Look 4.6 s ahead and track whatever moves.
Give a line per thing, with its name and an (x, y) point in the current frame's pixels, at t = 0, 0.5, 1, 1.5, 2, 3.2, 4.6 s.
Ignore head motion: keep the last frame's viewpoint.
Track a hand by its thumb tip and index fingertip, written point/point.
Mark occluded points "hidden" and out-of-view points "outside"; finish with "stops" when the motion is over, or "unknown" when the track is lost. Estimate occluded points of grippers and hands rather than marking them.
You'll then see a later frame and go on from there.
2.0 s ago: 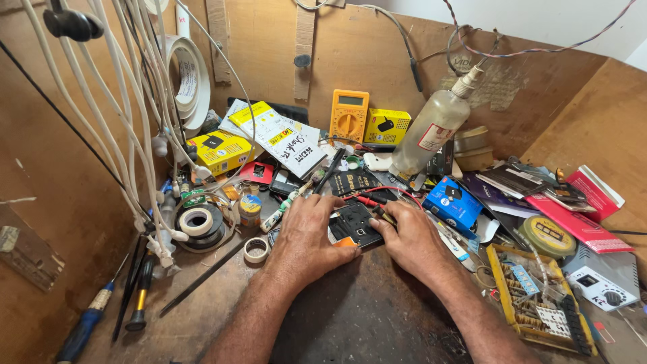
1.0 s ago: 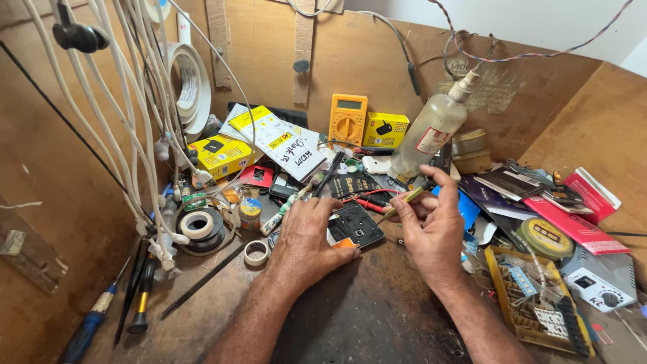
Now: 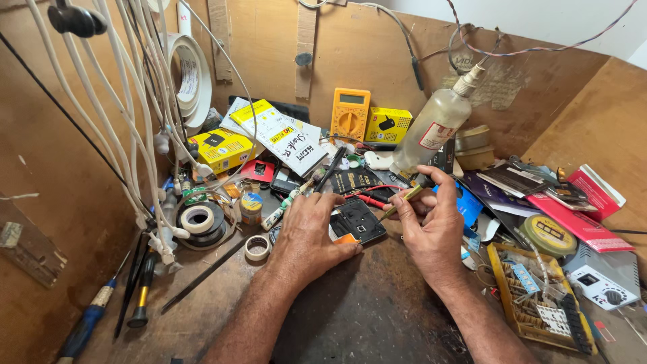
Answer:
gold precision screwdriver with black cap: (405, 198) (408, 198) (405, 199) (397, 191) (393, 191) (388, 200) (390, 202)
right hand: (397, 199)/(419, 169) (401, 197)/(425, 169) (398, 198)/(421, 169) (383, 200)/(393, 175) (379, 191)/(396, 175) (378, 203)/(394, 188) (389, 202)/(398, 191)

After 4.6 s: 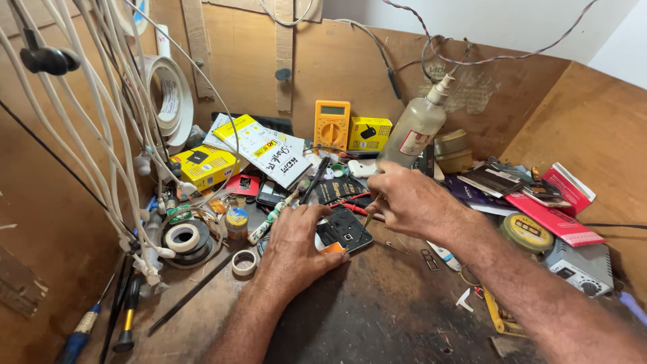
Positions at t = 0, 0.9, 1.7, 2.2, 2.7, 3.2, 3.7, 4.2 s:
gold precision screwdriver with black cap: (373, 209) (379, 205) (396, 211) (385, 211) (360, 219) stops
left hand: (342, 259)/(327, 212) (343, 261)/(327, 214) (343, 263)/(334, 212) (345, 265)/(329, 205) (349, 264)/(316, 188) (347, 263)/(317, 191) (347, 263)/(318, 193) (347, 263)/(320, 196)
right hand: (371, 209)/(380, 198) (374, 195)/(378, 171) (378, 219)/(388, 216) (372, 214)/(384, 215) (349, 225)/(354, 222) (343, 228)/(348, 225) stops

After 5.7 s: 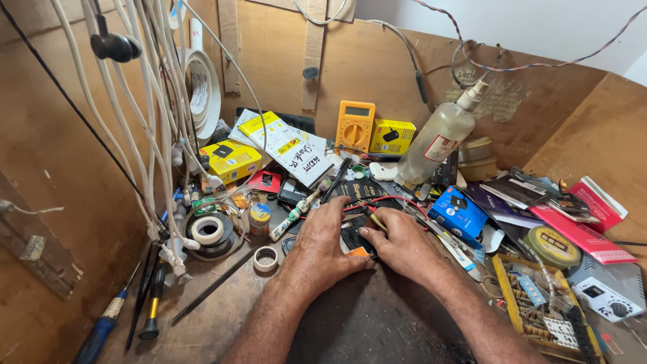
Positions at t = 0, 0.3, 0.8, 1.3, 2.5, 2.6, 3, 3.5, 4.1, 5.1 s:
gold precision screwdriver with black cap: (379, 222) (391, 216) (407, 205) (405, 215) (401, 218) stops
right hand: (363, 231)/(373, 227) (374, 215)/(383, 221) (400, 201)/(400, 195) (396, 213)/(418, 185) (392, 217)/(413, 189) (392, 217)/(412, 189) (392, 217)/(412, 189) (389, 219)/(408, 188) stops

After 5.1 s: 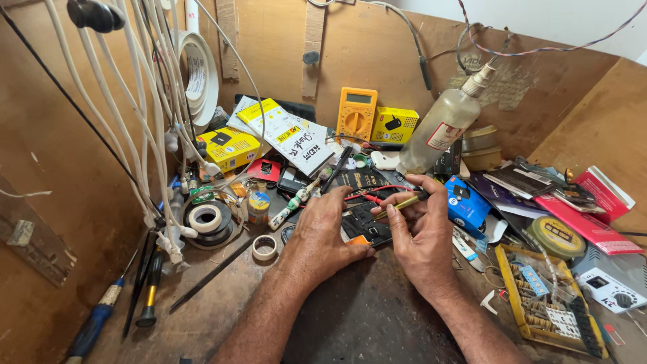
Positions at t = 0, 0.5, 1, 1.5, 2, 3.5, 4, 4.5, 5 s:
gold precision screwdriver with black cap: (398, 207) (384, 201) (383, 195) (383, 194) (381, 194) (385, 196) (379, 198) (377, 201) (405, 198)
right hand: (389, 208)/(406, 178) (380, 208)/(390, 175) (366, 199)/(380, 179) (364, 196)/(386, 175) (372, 192)/(389, 174) (374, 205)/(388, 186) (368, 203)/(384, 193) (369, 197)/(391, 189) (365, 194)/(374, 188)

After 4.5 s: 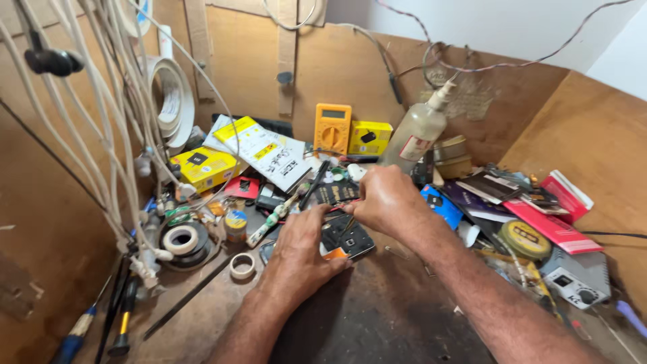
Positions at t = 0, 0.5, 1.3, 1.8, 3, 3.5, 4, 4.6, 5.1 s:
opened smartphone with exposed battery: (337, 241) (333, 239) (340, 234) (328, 214) (338, 190) (337, 186) (311, 199) (323, 217) (323, 215)
gold precision screwdriver with black cap: (353, 214) (379, 210) (423, 203) (429, 215) (386, 231) (385, 233) (423, 214) (400, 224) (401, 220)
left hand: (347, 262)/(327, 206) (344, 264)/(327, 210) (353, 257)/(330, 201) (351, 198)/(308, 177) (334, 226)/(333, 205) (323, 198)/(333, 193) (290, 187)/(328, 189) (287, 195)/(337, 196) (286, 197)/(335, 195)
right hand: (345, 211)/(366, 202) (341, 208)/(350, 202) (418, 199)/(449, 184) (453, 198)/(454, 186) (373, 221)/(370, 229) (372, 218)/(371, 229) (410, 204)/(399, 207) (382, 229)/(395, 222) (390, 219)/(400, 221)

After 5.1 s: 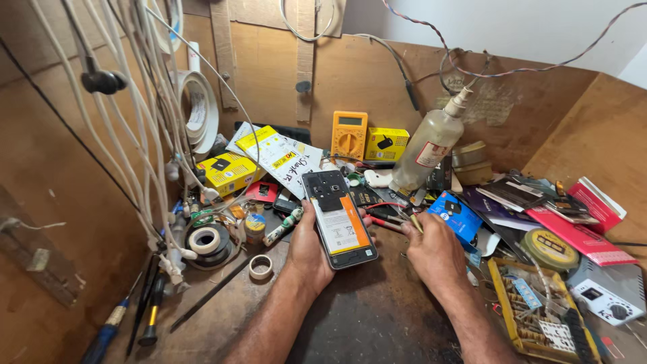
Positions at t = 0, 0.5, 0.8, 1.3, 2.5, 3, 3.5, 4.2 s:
gold precision screwdriver with black cap: (417, 224) (399, 224) (386, 230) (380, 233) (383, 233) (382, 232) (411, 213) (396, 220)
left hand: (302, 201)/(350, 200) (308, 196)/(351, 190) (308, 197)/(352, 193) (311, 197)/(353, 195) (311, 197)/(352, 195) (312, 196)/(352, 193) stops
right hand: (406, 224)/(416, 225) (384, 226)/(382, 233) (371, 233)/(382, 239) (363, 238)/(380, 242) (361, 239)/(375, 244) (364, 236)/(373, 239) (408, 209)/(406, 200) (393, 220)/(411, 193)

